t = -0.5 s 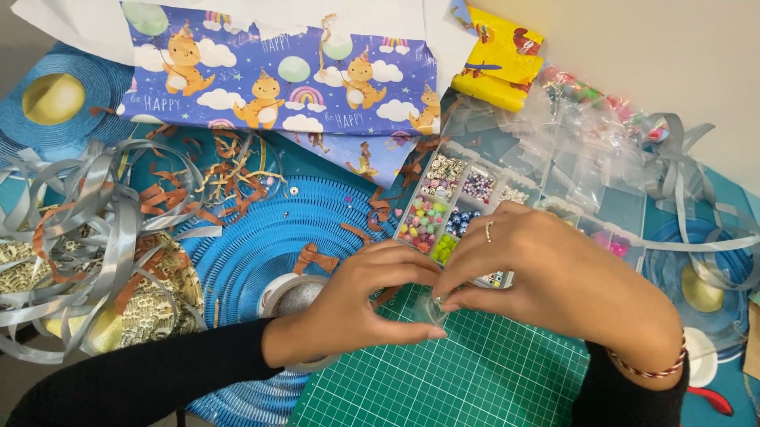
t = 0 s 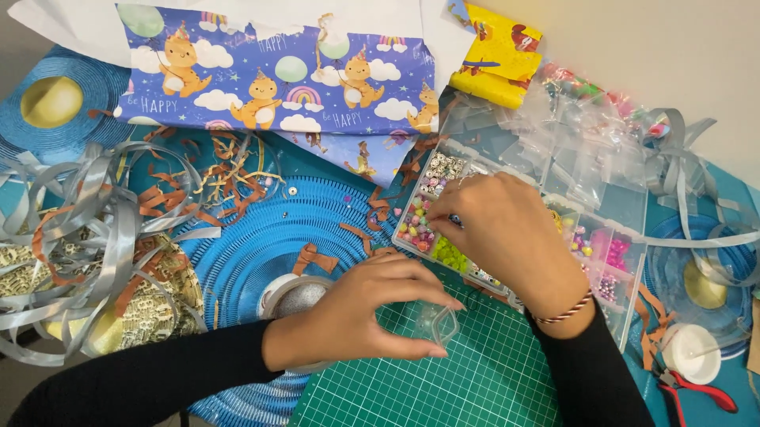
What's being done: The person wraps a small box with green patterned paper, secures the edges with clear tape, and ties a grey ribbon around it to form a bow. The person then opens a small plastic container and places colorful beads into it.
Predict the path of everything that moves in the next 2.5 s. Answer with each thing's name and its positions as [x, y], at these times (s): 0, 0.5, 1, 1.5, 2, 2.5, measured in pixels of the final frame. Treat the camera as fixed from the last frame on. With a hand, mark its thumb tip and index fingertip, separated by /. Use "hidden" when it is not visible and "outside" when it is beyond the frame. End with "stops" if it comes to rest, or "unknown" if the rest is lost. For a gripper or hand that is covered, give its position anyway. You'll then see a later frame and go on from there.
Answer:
small clear plastic bag: [437, 323] [433, 307] [430, 300] [436, 387] [435, 367] [435, 350]
pale green bead: hidden [430, 229] [439, 290] hidden hidden hidden
left hand: [442, 354]/[458, 310] [442, 335]/[452, 289] [440, 320]/[443, 277] [437, 414]/[456, 374] [438, 398]/[455, 359] [442, 380]/[451, 339]
right hand: [431, 222]/[434, 225] [434, 238]/[437, 230] [452, 302]/[430, 289] [435, 233]/[442, 234] [442, 212]/[461, 243] [447, 212]/[457, 238]

